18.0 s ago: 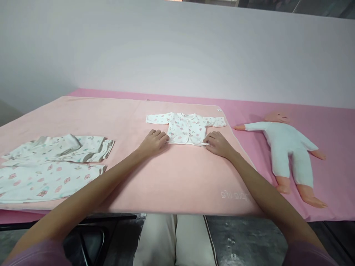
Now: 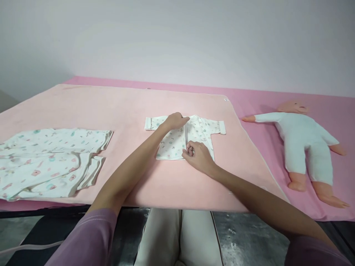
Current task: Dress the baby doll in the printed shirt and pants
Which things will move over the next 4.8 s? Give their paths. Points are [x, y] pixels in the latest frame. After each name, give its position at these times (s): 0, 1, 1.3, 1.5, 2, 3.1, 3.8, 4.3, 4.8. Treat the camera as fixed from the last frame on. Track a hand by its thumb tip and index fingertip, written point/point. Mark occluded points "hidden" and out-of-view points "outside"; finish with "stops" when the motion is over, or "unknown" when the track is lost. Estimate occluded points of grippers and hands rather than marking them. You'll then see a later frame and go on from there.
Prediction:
white baby shirt with teal print: [186, 137] [183, 137] [183, 137] [183, 137] [179, 137] [181, 136] stops
left hand: [187, 120]/[181, 123] [166, 116]/[165, 118] [161, 117]/[161, 119] [165, 117]/[163, 118] [149, 128]/[141, 125] [195, 124]/[190, 126] [191, 124]/[186, 125] [208, 112]/[209, 120] [196, 121]/[195, 118]
right hand: [184, 151]/[190, 155] [151, 147]/[154, 145] [149, 161]/[140, 149] [150, 165]/[140, 152] [195, 160]/[186, 149] [185, 154]/[194, 157] [188, 156]/[194, 158] [237, 146]/[243, 152] [210, 138]/[208, 127]

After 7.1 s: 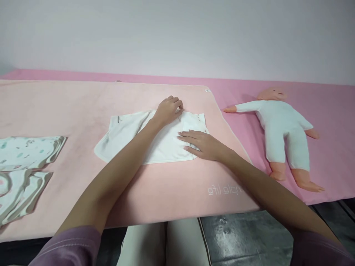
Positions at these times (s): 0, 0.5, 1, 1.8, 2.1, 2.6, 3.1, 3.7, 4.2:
white baby shirt with teal print: [158, 137] [161, 138] [160, 138] [156, 137] [161, 136] [162, 135] [166, 133] stops
left hand: [181, 109]/[181, 110] [185, 123]/[182, 114] [176, 114]/[182, 112] [192, 117]/[190, 112] [189, 118]/[188, 109] [192, 146]/[197, 132] outside [118, 235]/[119, 237] [116, 217]/[121, 219]
right hand: [185, 147]/[176, 139] [193, 132]/[194, 117] [190, 141]/[180, 138] [187, 152]/[178, 147] [186, 154]/[173, 144] [200, 216]/[189, 192] [265, 235]/[246, 205] [192, 218]/[200, 224] [192, 201]/[193, 198]

